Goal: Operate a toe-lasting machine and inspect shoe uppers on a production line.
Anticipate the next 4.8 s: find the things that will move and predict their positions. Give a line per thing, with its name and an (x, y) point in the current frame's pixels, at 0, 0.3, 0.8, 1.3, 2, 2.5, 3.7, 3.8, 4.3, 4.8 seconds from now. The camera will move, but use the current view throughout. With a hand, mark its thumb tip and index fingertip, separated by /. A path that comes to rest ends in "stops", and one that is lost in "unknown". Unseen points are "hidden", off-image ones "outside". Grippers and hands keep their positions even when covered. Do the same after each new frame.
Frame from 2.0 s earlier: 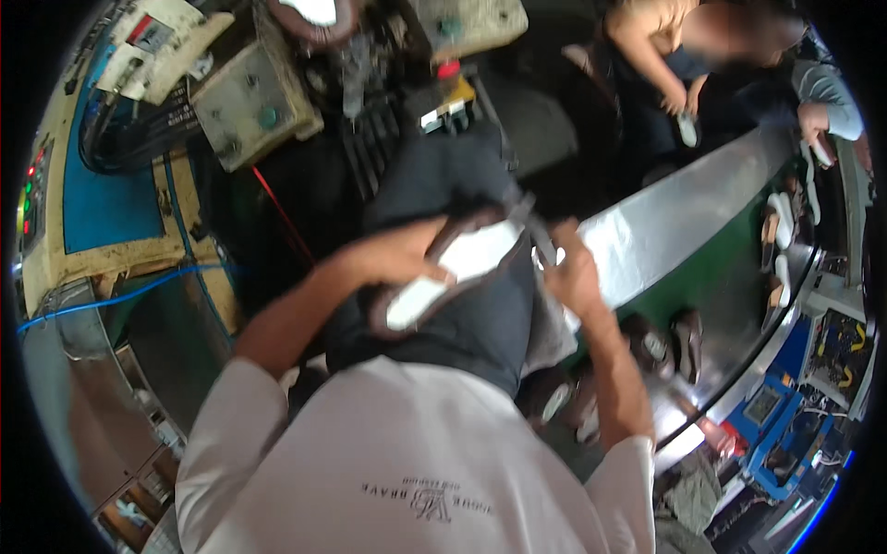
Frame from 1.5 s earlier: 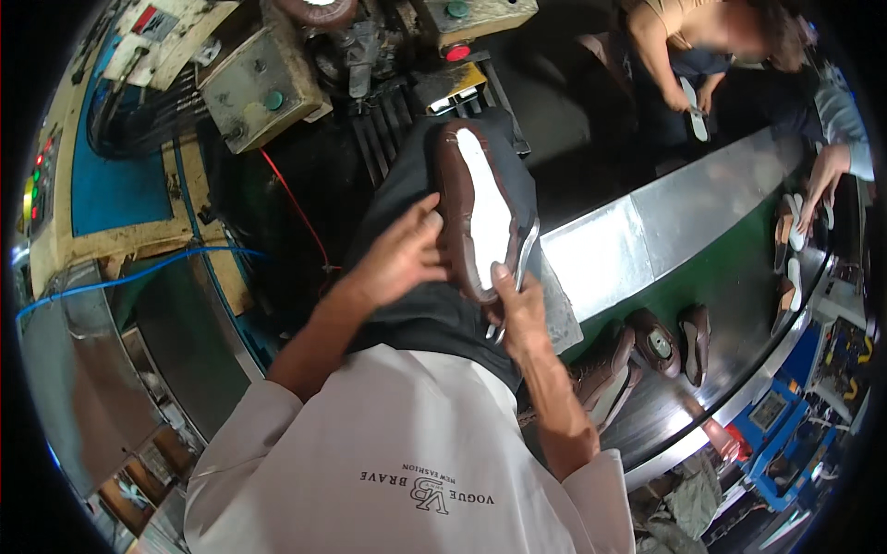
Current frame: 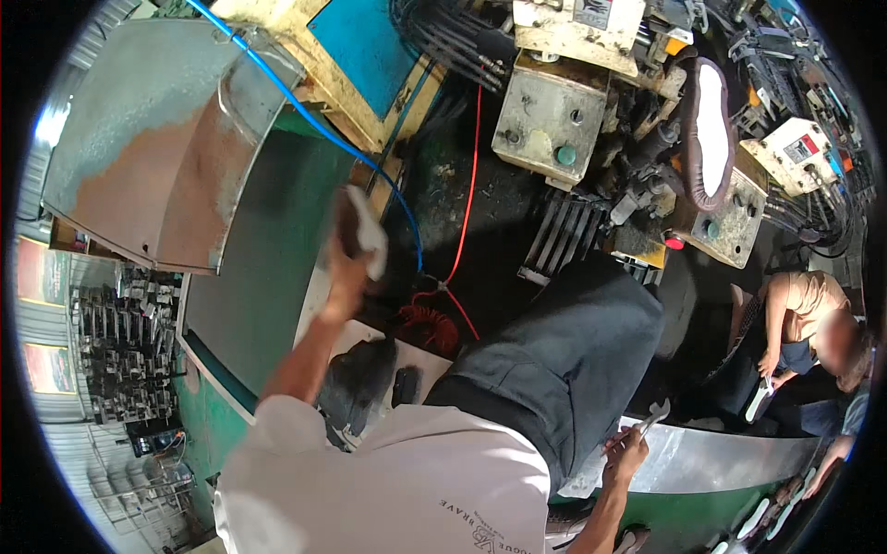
metal lasting pliers: (643, 427) (630, 446) (647, 455) stops
brown shoe with white insole: (360, 231) (300, 171) hidden hidden hidden (330, 156) stops
brown shoe with white insole: (554, 517) (554, 517) (554, 517) (565, 532) (707, 491) (659, 404) (634, 406) stops
left hand: (369, 251)/(338, 221) (319, 196)/(321, 185) (618, 277)/(631, 271) (599, 327)/(614, 329) (670, 482)/(700, 444) (595, 375)/(613, 365) (656, 365)/(657, 345) (655, 365)/(657, 344) (655, 363)/(656, 345) (649, 365)/(653, 351)
right hand: (640, 425)/(625, 431) (625, 443)/(635, 447) outside (473, 487)/(487, 521) (662, 485)/(675, 481) (631, 417)/(623, 399) (646, 377)/(666, 361) (646, 376)/(665, 361) (651, 406)/(669, 363) (635, 378)/(665, 352)

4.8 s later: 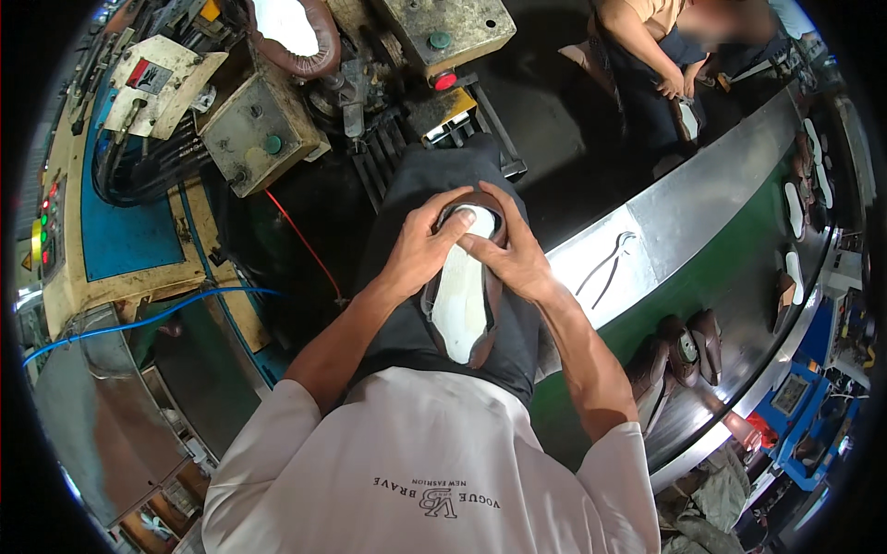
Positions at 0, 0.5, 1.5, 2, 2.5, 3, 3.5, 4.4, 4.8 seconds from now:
brown shoe with white insole: (291, 28) (291, 28) (291, 28) (291, 28) (228, 124) (356, 269) (365, 263) (360, 260) (338, 210)
brown shoe with white insole: (463, 281) (468, 285) (474, 269) (515, 219) outside (274, 12) (337, 34) (267, 4) outside
left hand: (466, 216)/(469, 195) (466, 229)/(474, 195) (455, 301)/(463, 261) (287, 92)/(287, 88) (206, 144)/(259, 108) (330, 260)/(364, 257) (340, 251)/(367, 256) (336, 251)/(364, 244) (315, 209)/(348, 204)
right hand: (462, 242)/(480, 184) (488, 236)/(487, 196) (473, 349)/(488, 289) (508, 306)/(515, 254) (314, 59)/(278, 16) (300, 75)/(270, 39) (348, 115)/(349, 87) (296, 63)/(266, 29) (266, 6)/outside

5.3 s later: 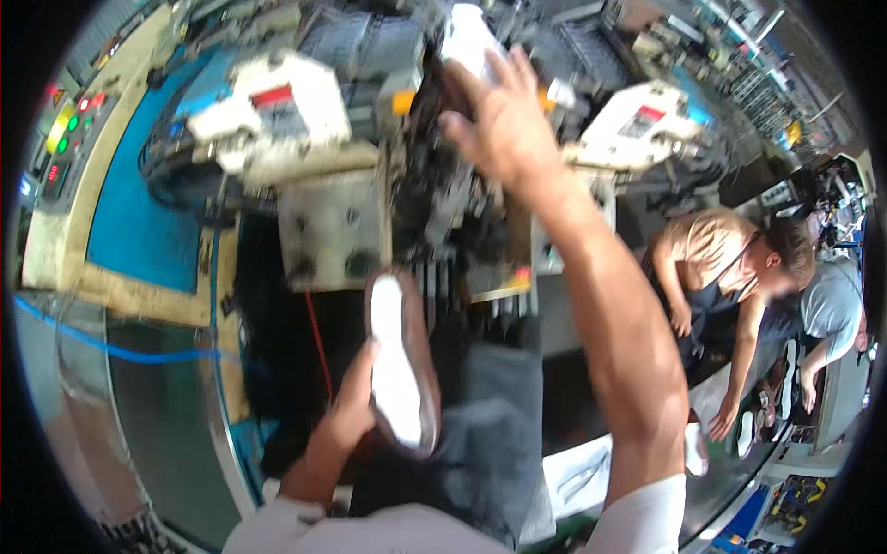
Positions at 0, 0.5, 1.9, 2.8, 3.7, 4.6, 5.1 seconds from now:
brown shoe with white insole: (401, 363) (404, 391) hidden (143, 355) stops
brown shoe with white insole: (471, 55) (480, 195) stops
brown shoe with white insole: hidden hidden outside (538, 498) (494, 494) (502, 494) (493, 490)
left hand: (368, 341)/(402, 340) (384, 435)/(388, 363) (509, 435)/(515, 428) (549, 501)/(561, 445) (511, 436)/(523, 414) (523, 456)/(533, 419) (512, 450)/(517, 414)
right hand: (453, 114)/(456, 56) (423, 436)/(436, 380) outside (516, 532)/(557, 509) (504, 454)/(535, 423) (539, 465)/(533, 426) (491, 469)/(526, 436)

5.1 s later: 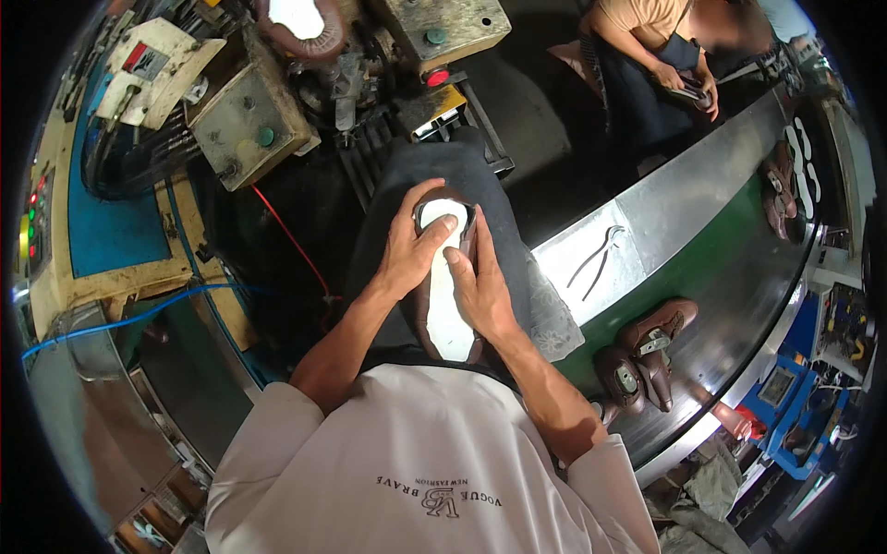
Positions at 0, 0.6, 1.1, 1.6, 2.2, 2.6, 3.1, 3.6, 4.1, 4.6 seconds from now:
brown shoe with white insole: (301, 19) (301, 19) (301, 19) (276, 39) (264, 283) (282, 267) (294, 175) (257, 137) (238, 290) (152, 331)
brown shoe with white insole: (448, 277) (369, 235) (395, 211) outside outside outside outside outside stops
left hand: (452, 221)/(444, 182) (330, 192)/(336, 185) (329, 161)/(333, 144) (251, 37)/(269, 18) (216, 286)/(279, 254) (252, 266)/(316, 245) (288, 189)/(344, 182) (255, 143)/(295, 130) (275, 289)/(288, 262) (203, 299)/(201, 290)
right hand: (445, 257)/(478, 213) (416, 307)/(371, 275) (427, 292)/(397, 245) (358, 67)/(312, 11) (301, 64)/(272, 20) (292, 52)/(266, 10) outside (269, 52)/(270, 4) (298, 278)/(306, 248) (433, 246)/(433, 230)

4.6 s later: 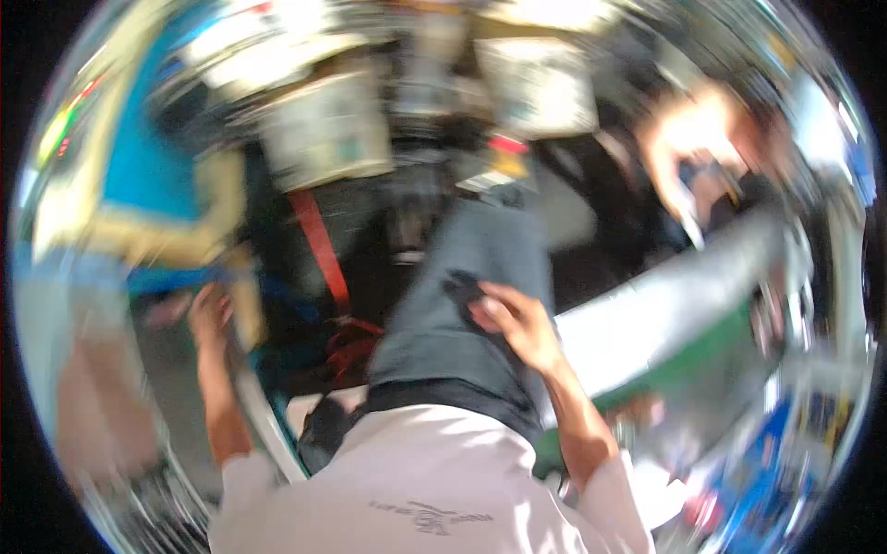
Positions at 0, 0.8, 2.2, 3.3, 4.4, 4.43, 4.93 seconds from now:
brown shoe with white insole: hidden (529, 484) (517, 341) (525, 340) (526, 340) (524, 336) (532, 318)
left hand: (214, 292)/(212, 283) (517, 298)/(525, 293) (514, 289)/(523, 258) (527, 282)/(536, 259) (528, 294)/(524, 262) (524, 306)/(516, 269) (506, 314)/(504, 281)
right hand: (488, 303)/(483, 288) (507, 498)/(542, 497) (502, 313)/(530, 272) (521, 295)/(533, 260) (538, 305)/(543, 273) (533, 315)/(543, 281) (509, 384)/(515, 344)

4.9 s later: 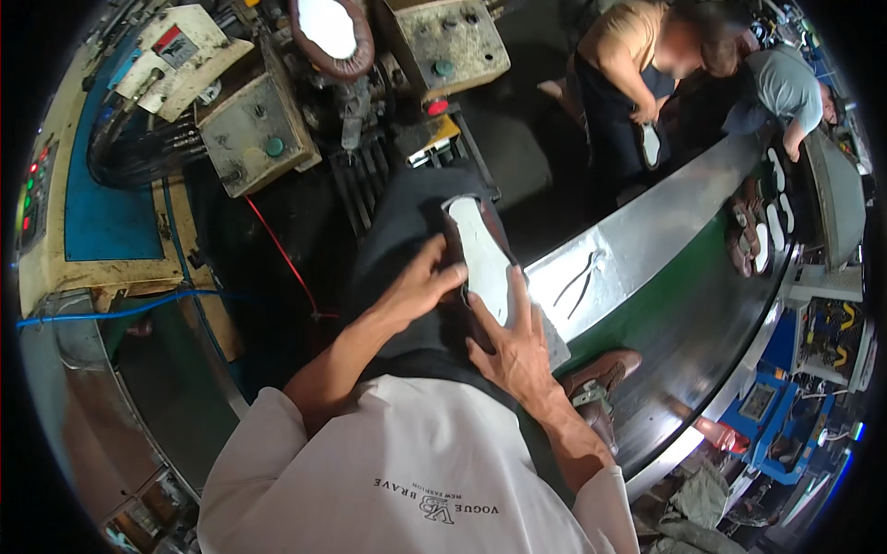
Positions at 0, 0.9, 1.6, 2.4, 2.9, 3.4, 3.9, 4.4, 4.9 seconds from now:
brown shoe with white insole: (330, 30) (301, 14) (267, 272) (331, 199) (304, 158) (297, 154) (218, 354) (146, 345) hidden
brown shoe with white insole: (482, 266) (405, 31) (300, 10) outside outside outside stops
left hand: (460, 268)/(456, 235) (323, 7)/(329, 1) (251, 272)/(303, 248) (316, 211)/(352, 211) (295, 184)/(337, 181) (304, 183)/(319, 156) (230, 346)/(222, 343) (263, 231)/(265, 222) (439, 223)/(447, 214)
right hand: (476, 343)/(472, 297) (435, 126)/(428, 73) (304, 82)/(297, 30) (287, 12)/outside (270, 7)/outside (360, 194)/(369, 164) (394, 279)/(388, 271) (604, 268)/(602, 257) (520, 459)/(514, 464)

